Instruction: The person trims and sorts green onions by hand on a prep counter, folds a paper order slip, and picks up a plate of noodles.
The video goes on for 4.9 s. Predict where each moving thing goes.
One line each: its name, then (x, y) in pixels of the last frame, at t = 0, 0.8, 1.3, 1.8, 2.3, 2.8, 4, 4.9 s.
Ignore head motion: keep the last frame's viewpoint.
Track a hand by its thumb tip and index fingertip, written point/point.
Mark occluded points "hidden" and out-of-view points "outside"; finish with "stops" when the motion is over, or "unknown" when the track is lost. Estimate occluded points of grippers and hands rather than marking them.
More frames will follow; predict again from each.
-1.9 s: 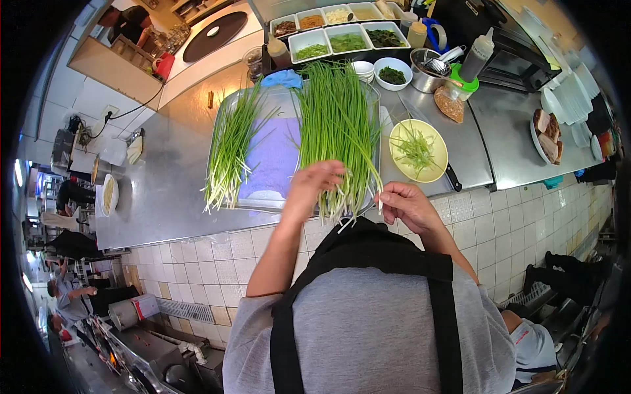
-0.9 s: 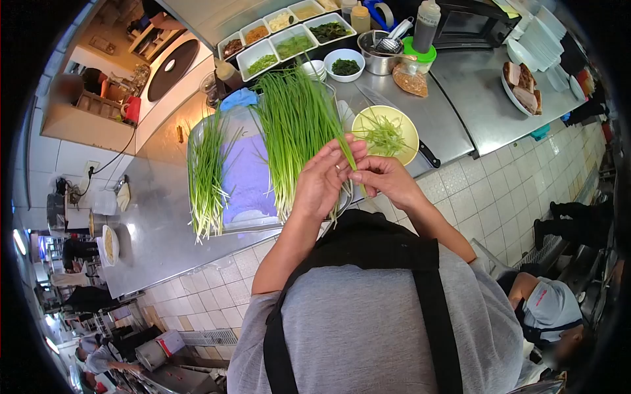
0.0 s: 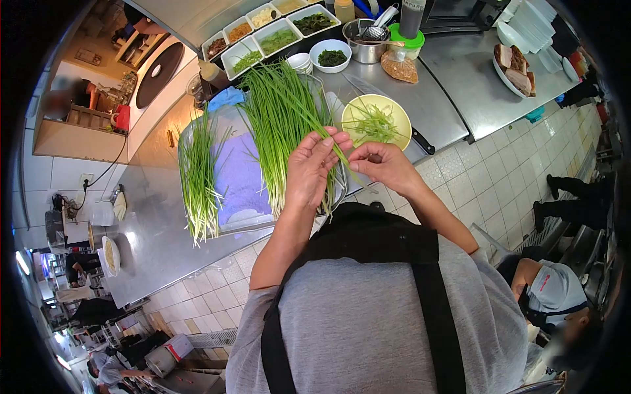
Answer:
green onion: (317, 128) (313, 124) (271, 144) (322, 153) (343, 147) (347, 147) (343, 151) (190, 184)
left hand: (328, 139)/(334, 130) (317, 126)/(323, 119) (267, 141)/(270, 130) (312, 183)/(319, 180) (318, 186)/(327, 187) (321, 185)/(330, 185) (305, 197)/(312, 198) (199, 187)/(195, 184)
right hand: (352, 165)/(353, 164) (374, 178)/(370, 176) (390, 143)/(384, 137) (383, 131)/(387, 126) (388, 119)/(388, 115) (370, 123)/(368, 127) (394, 130)/(380, 121) (380, 125)/(372, 115)

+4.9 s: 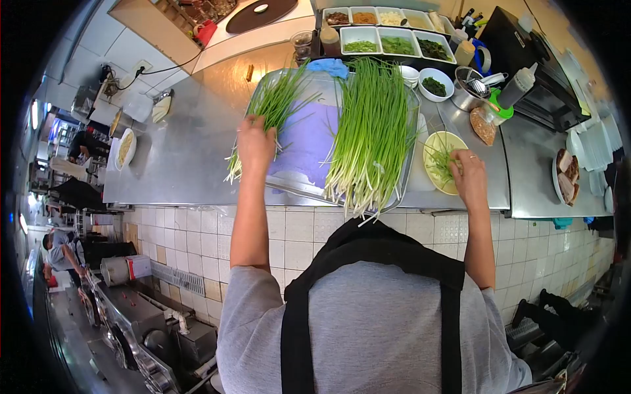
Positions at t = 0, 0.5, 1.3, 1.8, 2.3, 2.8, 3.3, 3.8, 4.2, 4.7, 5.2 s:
thin green onion: hidden hidden (382, 145) (355, 143) (380, 135) (377, 132) (380, 140) (404, 148) (429, 137) (420, 116) (424, 135)
left hand: (272, 128)/(268, 122) (366, 157)/(358, 155) (382, 178)/(384, 176) (363, 147)/(367, 146) (395, 150)/(396, 150) (400, 153)/(400, 154) (392, 145)/(392, 147) (405, 141)/(409, 142) (431, 126)/(436, 125) (426, 121)/(431, 120) (412, 157)/(414, 154)
right hand: (456, 164)/(454, 153) (457, 166)/(458, 160) (388, 181)/(388, 183) (465, 189)/(460, 189) (422, 184)/(423, 184) (413, 182)/(412, 184) (428, 178)/(426, 181) (452, 178)/(450, 182) (451, 183)/(450, 184) (451, 166)/(448, 169) (470, 166)/(469, 160)

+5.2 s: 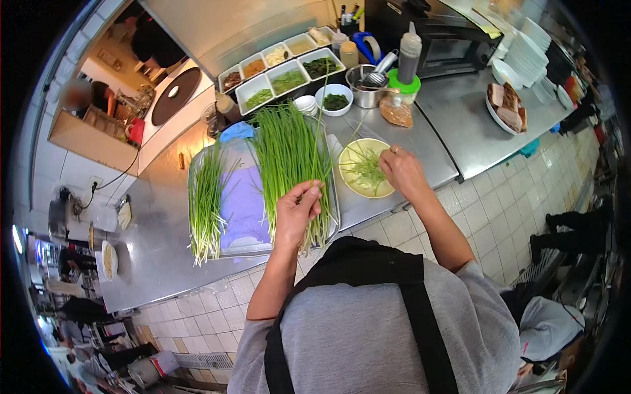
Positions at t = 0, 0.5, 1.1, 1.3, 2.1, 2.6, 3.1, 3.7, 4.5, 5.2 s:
thin green onion: (319, 163) (359, 184) (359, 207) (338, 198) hidden hidden hidden hidden hidden hidden
green onion: hidden hidden hidden hidden hidden (283, 188) (326, 181) (331, 188) hidden hidden
left hand: (316, 188)/(319, 183) (332, 206)/(334, 203) (328, 224)/(332, 222) (307, 229)/(311, 228) (271, 203)/(270, 200) (281, 185)/(291, 180) (317, 203)/(325, 200) (312, 221)/(319, 219) (224, 209)/(223, 206) (271, 207)/(270, 209)
right hand: (387, 162)/(383, 156) (390, 176)/(386, 166) (405, 155)/(402, 148) (388, 149)/(385, 143) (304, 226)/(311, 219) (323, 239)/(327, 234) (379, 169)/(381, 167) (378, 143)/(374, 139) (375, 155)/(371, 150) (339, 185)/(336, 175)

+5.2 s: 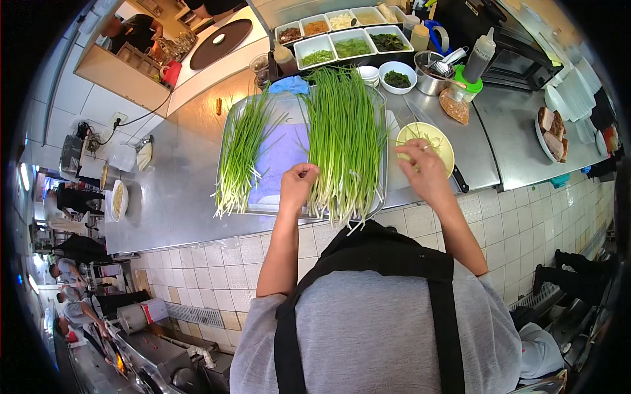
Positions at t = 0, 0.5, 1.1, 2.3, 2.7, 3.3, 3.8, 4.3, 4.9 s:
green onion: (317, 148) (329, 159) (322, 159) (326, 148) (327, 146) (381, 165) (391, 165) (379, 170) hidden
left hand: (317, 169)/(315, 171) (325, 172)/(328, 170) (330, 160)/(334, 155) (333, 156)/(340, 149) (334, 152)/(340, 145) (354, 187)/(363, 190) (359, 191)/(362, 192) (349, 188)/(351, 188) (292, 168)/(285, 163)
right hand: (401, 162)/(400, 151) (338, 197)/(339, 199) (389, 188)/(388, 189) (402, 171)/(401, 167) (399, 173)/(399, 173) (447, 139)/(447, 136) (428, 147)/(424, 143) (421, 138)/(419, 133) (422, 154)/(423, 151)

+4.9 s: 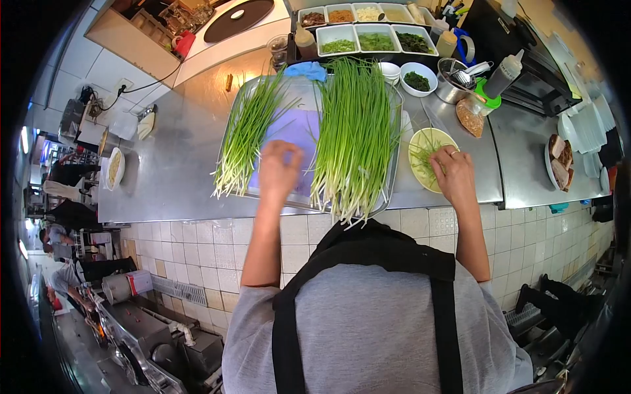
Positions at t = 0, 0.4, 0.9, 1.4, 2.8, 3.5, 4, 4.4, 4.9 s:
green onion: hidden (333, 148) (366, 164) (383, 166) (384, 150) (390, 148) (375, 141) (362, 141) (386, 157)
thin onion leaf: hidden hidden hidden hidden hidden (417, 177) (438, 163) (440, 159) hidden
left hand: (301, 156)/(294, 150) (330, 173)/(332, 176) (361, 171)/(365, 165) (382, 161)/(387, 157) (395, 159)/(397, 156) (395, 151)/(398, 148) (382, 143)/(384, 142) (364, 141)/(371, 141) (388, 162)/(395, 164)
right hand: (435, 162)/(436, 159) (368, 186)/(369, 184) (372, 187)/(374, 189) (398, 189)/(392, 192) (412, 182)/(410, 182) (434, 183)/(430, 187) (474, 166)/(472, 166) (451, 160)/(454, 158) (405, 190)/(403, 181)

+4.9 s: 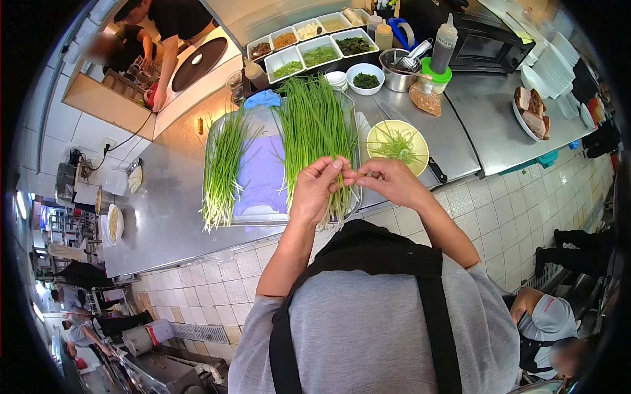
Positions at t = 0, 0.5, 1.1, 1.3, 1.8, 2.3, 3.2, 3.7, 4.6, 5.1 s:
green onion: (335, 158) (336, 162) (343, 170) (338, 172) (211, 173) hidden hidden hidden hidden hidden
short green onion: hidden hidden hidden hidden hidden (281, 154) (268, 182) hidden hidden hidden
left hand: (337, 161)/(345, 161) (327, 182)/(338, 183) (318, 202)/(328, 206) (316, 206)/(325, 209) (213, 177)/(209, 177) (279, 168)/(277, 168) (267, 190)/(270, 186) (247, 181)/(242, 176) (248, 186)/(246, 182) (283, 180)/(282, 180)
right hand: (362, 183)/(360, 175) (403, 145)/(406, 141) (370, 138)/(368, 130) (367, 138)/(362, 133) (408, 136)/(405, 129) (396, 144)/(393, 132) (374, 152)/(371, 145) (402, 152)/(401, 146) (349, 171)/(346, 166) (355, 168)/(352, 164)

